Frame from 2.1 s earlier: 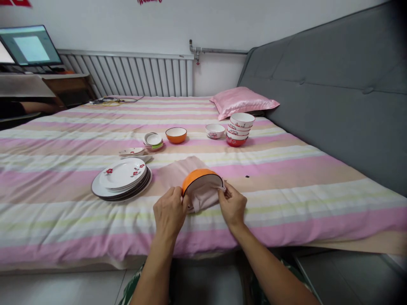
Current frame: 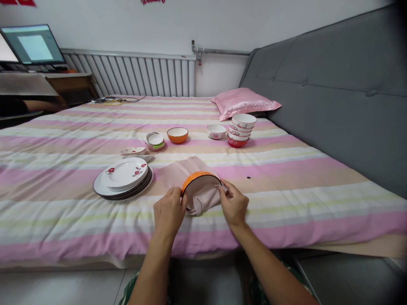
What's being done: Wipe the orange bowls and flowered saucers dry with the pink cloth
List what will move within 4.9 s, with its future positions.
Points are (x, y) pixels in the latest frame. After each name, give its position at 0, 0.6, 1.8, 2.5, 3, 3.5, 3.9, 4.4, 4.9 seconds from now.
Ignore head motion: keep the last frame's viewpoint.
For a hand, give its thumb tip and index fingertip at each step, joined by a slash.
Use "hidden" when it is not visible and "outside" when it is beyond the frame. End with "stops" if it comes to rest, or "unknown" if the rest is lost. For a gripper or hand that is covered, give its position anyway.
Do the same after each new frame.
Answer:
orange bowl with white interior: (202, 187) (201, 187) (201, 187) (202, 187) (197, 187) (195, 184) (193, 179) (186, 179) (184, 178)
pink cloth: (202, 200) (201, 202) (202, 200) (203, 200) (202, 201) (204, 195) (206, 189) (207, 185) (204, 187)
left hand: (183, 193)/(181, 199) (183, 192)/(181, 197) (184, 191)/(181, 196) (185, 192)/(183, 196) (179, 192)/(179, 194) (181, 191)/(173, 180) (193, 201)/(199, 195) (193, 195)/(195, 198) (184, 185)/(185, 183)
right hand: (221, 187)/(220, 181) (215, 192)/(215, 189) (218, 188)/(223, 178) (221, 186)/(223, 177) (214, 191)/(219, 179) (195, 210)/(196, 201) (209, 197)/(199, 195) (213, 196)/(205, 192) (207, 197)/(206, 196)

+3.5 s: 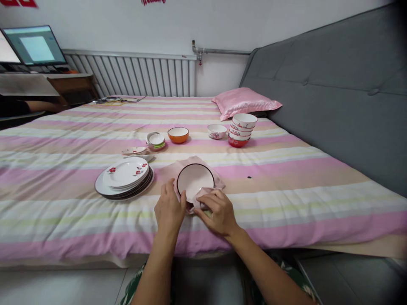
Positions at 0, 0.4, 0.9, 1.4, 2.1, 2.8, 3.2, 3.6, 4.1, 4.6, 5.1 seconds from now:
orange bowl with white interior: (195, 184) (193, 179) (187, 178) (185, 177) (193, 179) (202, 186) (203, 186) (206, 187) (202, 189) (206, 190) (208, 189)
pink cloth: (204, 195) (207, 188) (208, 185) (204, 186) (210, 188) (210, 189) (206, 187) (208, 187) (206, 195) (211, 206) (213, 209)
left hand: (181, 191)/(173, 179) (193, 200)/(200, 195) (194, 194)/(196, 198) (185, 184)/(185, 182) (191, 186)/(194, 183) (204, 193)/(204, 195) (202, 194)/(202, 196) (205, 196)/(205, 200) (197, 189)/(198, 195) (202, 194)/(200, 203) (205, 193)/(203, 204)
right hand: (196, 209)/(197, 200) (209, 197)/(200, 194) (213, 196)/(206, 192) (208, 197)/(207, 195) (225, 191)/(226, 192) (211, 202)/(209, 196) (200, 206)/(196, 188) (204, 200)/(202, 181) (213, 202)/(209, 180) (217, 191)/(213, 188) (228, 184)/(225, 186)

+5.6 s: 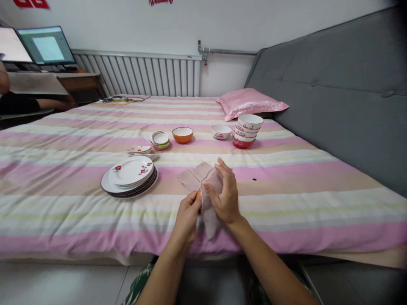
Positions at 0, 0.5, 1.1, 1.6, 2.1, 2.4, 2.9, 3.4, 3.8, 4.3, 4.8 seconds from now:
pink cloth: (209, 191) (205, 195) (214, 200) (218, 199) (214, 200) (207, 202) (204, 200) (210, 202) (214, 198) (209, 204) (202, 199)
left hand: (208, 192)/(208, 200) (204, 191)/(205, 190) (211, 196)/(209, 201) (213, 199)/(212, 206) (210, 195)/(210, 205) (204, 191)/(208, 198) (201, 187)/(206, 190) (205, 187)/(211, 194) (202, 187)/(201, 207) (201, 188)/(205, 201) (195, 186)/(199, 184)
right hand: (208, 183)/(214, 166) (203, 198)/(199, 182) (221, 182)/(215, 168) (228, 171)/(225, 173) (222, 172)/(223, 162) (205, 194)/(210, 173) (205, 192)/(202, 175) (221, 174)/(212, 166) (224, 174)/(214, 178) (213, 177)/(208, 165) (195, 196)/(192, 179)

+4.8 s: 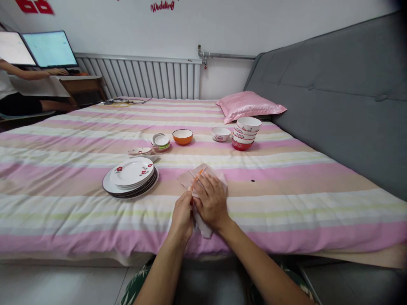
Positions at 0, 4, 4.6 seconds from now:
orange bowl with white interior: (202, 186) (210, 181) (210, 181)
pink cloth: (202, 200) (212, 196) (212, 195)
right hand: (195, 196)/(192, 180) (197, 203)/(225, 169) (197, 203)/(225, 170)

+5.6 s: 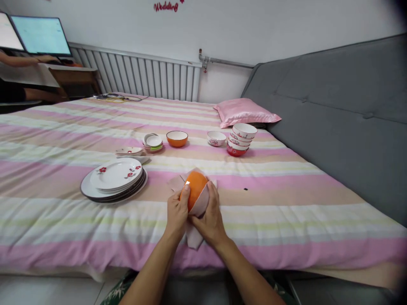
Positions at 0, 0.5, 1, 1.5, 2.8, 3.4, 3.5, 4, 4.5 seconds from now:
orange bowl with white interior: (196, 191) (185, 191) (187, 191) (199, 196) (201, 194) (210, 198) (211, 201) (211, 206) (210, 198)
pink cloth: (200, 206) (200, 206) (216, 198) (217, 198) (206, 221) (213, 229) (215, 230) (220, 233) (219, 228)
left hand: (189, 186)/(195, 194) (163, 183)/(174, 179) (163, 185)/(177, 178) (177, 187)/(193, 182) (177, 186)/(191, 182) (206, 204)/(210, 191) (206, 208)/(210, 192) (212, 212)/(213, 194) (224, 214)/(220, 203)
right hand: (192, 214)/(210, 183) (199, 212)/(206, 183) (228, 191)/(213, 184) (221, 199)/(219, 181) (223, 191)/(210, 187) (228, 184)/(215, 184) stops

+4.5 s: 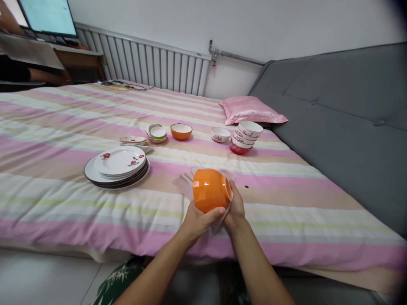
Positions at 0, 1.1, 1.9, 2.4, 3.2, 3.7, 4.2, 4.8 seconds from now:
orange bowl with white interior: (211, 191) (215, 190) (204, 191) (197, 186) (195, 184) (205, 190) (210, 199) (206, 197)
pink cloth: (218, 220) (191, 184) (217, 212) (214, 195) (199, 190) (215, 215) (223, 225) (219, 221)
left hand: (225, 207)/(221, 197) (228, 208)/(228, 207) (207, 191)/(203, 178) (191, 179)/(195, 173) (186, 178)/(205, 175) (187, 179)/(200, 175) (189, 179)/(205, 179) (189, 181)/(202, 178)
right hand: (228, 178)/(217, 178) (226, 181)/(217, 181) (226, 180)/(214, 173) (214, 192)/(218, 175) (192, 205)/(190, 185) (229, 187)/(223, 173) (231, 182)/(221, 174) (223, 181)/(211, 181)

